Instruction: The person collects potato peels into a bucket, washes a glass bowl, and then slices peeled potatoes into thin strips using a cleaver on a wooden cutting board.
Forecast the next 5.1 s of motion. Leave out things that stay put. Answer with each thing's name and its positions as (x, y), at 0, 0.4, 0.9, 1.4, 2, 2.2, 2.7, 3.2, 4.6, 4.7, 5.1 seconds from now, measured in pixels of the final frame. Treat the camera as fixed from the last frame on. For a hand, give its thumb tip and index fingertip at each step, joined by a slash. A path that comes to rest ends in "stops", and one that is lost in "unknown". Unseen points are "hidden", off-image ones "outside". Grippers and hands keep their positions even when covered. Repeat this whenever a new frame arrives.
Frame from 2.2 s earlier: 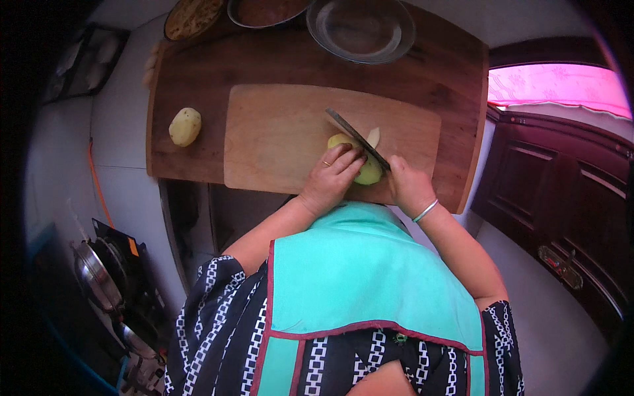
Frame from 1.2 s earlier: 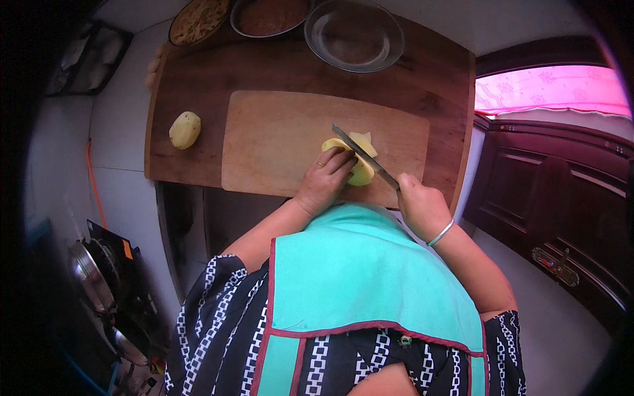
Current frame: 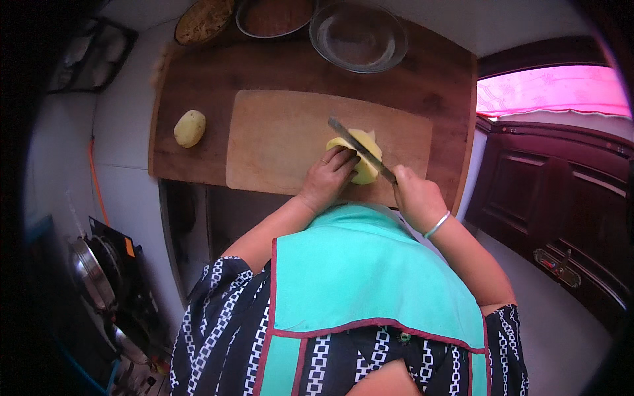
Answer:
cleaver with wooden handle: (365, 152) (357, 147) (364, 153) (365, 154) (350, 150) (354, 149) (370, 163) (355, 146) (354, 150) (359, 150) (349, 151)
right hand: (400, 184)/(399, 179) (386, 175)/(387, 167) (400, 185)/(398, 178) (400, 185)/(399, 177) (382, 179)/(379, 168) (386, 180)/(381, 168) (408, 199)/(407, 192) (386, 181)/(386, 173) (388, 182)/(387, 175) (396, 186)/(395, 178) (385, 186)/(383, 177)

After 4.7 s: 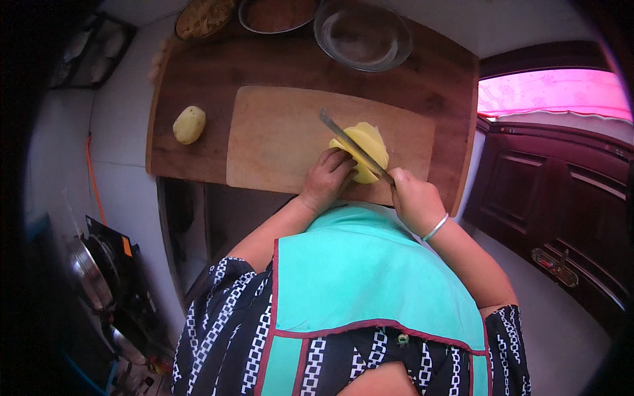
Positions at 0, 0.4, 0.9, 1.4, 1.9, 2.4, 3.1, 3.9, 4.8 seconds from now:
cleaver with wooden handle: (361, 150) (350, 151) (365, 164) (357, 155) (351, 155) (350, 152) (366, 166) (361, 145) (362, 146)
left hand: (352, 173)/(354, 161) (353, 175)/(356, 164) (350, 173)/(353, 162) (351, 173)/(353, 163) (351, 175)/(354, 165) (348, 174)/(353, 166) (347, 173)/(353, 164) (352, 177)/(358, 166) (362, 178)/(366, 170)
right hand: (397, 187)/(396, 179) (385, 186)/(384, 178) (403, 197)/(401, 191) (395, 191)/(394, 183) (382, 187)/(381, 178) (379, 185)/(375, 167) (404, 206)/(394, 189) (397, 189)/(391, 171) (391, 184)/(388, 168)

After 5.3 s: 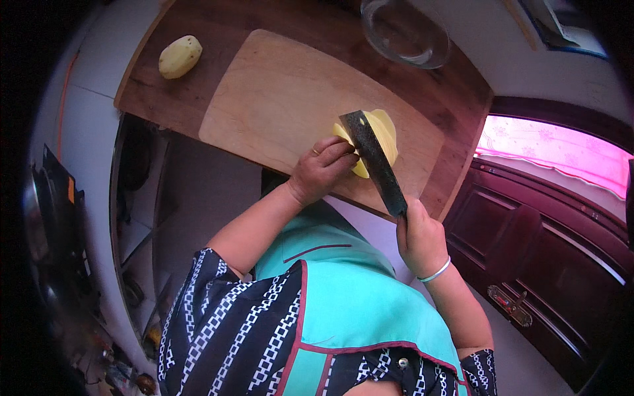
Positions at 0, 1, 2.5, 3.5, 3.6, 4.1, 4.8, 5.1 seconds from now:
cleaver with wooden handle: (376, 163) (372, 145) (370, 152) (369, 152) (370, 153) (364, 145) (362, 128) (368, 141)
right hand: (404, 218)/(402, 200) (399, 202)/(399, 184) (399, 205)/(398, 190) (397, 204)/(399, 191) (397, 205)/(399, 192) (392, 200)/(393, 184) (387, 179)/(390, 165) (393, 192)/(394, 178)

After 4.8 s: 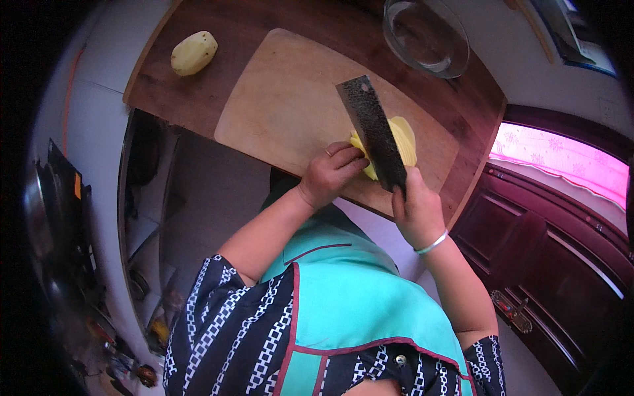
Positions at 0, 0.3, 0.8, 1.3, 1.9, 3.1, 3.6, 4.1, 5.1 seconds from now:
cleaver with wooden handle: (374, 135) (380, 149) (364, 136) (384, 137) (374, 144) (468, 201) (440, 229) (436, 219) (388, 210)
peeled potato: (386, 148) (384, 147) (391, 148) (378, 150) (390, 145) (380, 156) (361, 168) (353, 149) (365, 188)
left hand: (353, 171)/(364, 160) (350, 166)/(360, 156) (355, 171)/(365, 162) (353, 167)/(362, 158) (351, 163)/(359, 155) (388, 157)/(401, 130) (380, 187)/(392, 163) (378, 172)/(376, 165) (367, 182)/(377, 161)
right hand: (398, 190)/(401, 175) (403, 203)/(406, 190) (385, 188)/(391, 175) (403, 194)/(408, 177) (398, 196)/(403, 181) (457, 225)/(458, 215) (428, 245)/(429, 241) (421, 237)/(426, 231) (360, 227)/(382, 217)

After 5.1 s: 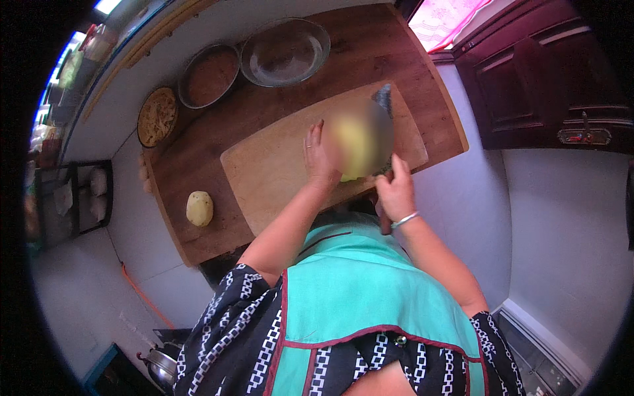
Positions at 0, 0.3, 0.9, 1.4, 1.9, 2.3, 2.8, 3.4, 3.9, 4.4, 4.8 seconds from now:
cleaver with wooden handle: (382, 139) (384, 120) (331, 117) (328, 116) (338, 119) (337, 116) (346, 126) (340, 121) stops
peeled potato: (352, 148) (345, 153) (334, 148) (334, 147) (337, 146) (335, 149) stops
left hand: (346, 142)/(333, 123) (367, 143)/(360, 115) (345, 178)/(346, 132) (347, 174)/(343, 130) (353, 166)/(345, 130) (345, 151)/(347, 135) (345, 152)/(349, 135) (343, 152)/(347, 132) stops
right hand: (383, 175)/(388, 149) (401, 160)/(398, 133) (381, 145)/(362, 127) (378, 123)/(353, 111) (382, 138)/(371, 127) (379, 141)/(377, 134) (383, 148)/(382, 143) (382, 148)/(379, 139) (380, 147)/(379, 141) stops

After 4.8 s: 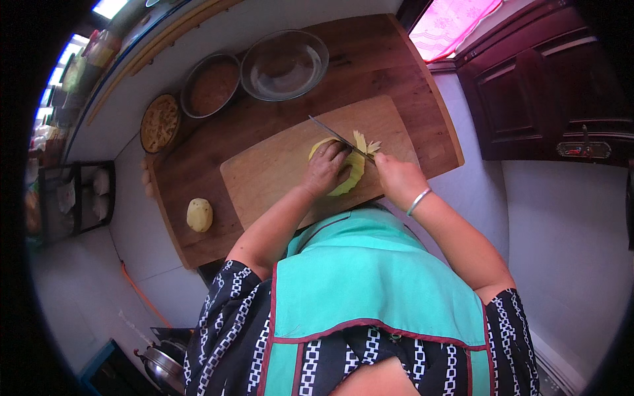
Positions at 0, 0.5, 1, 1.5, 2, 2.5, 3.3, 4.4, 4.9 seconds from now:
right hand: (384, 169)/(383, 164) (373, 163)/(371, 156) (380, 172)/(378, 165) (376, 170)/(376, 162) (373, 166)/(372, 161) (371, 166)/(371, 160) (371, 169)/(370, 163) (372, 173)/(371, 167) (368, 170)/(368, 165)

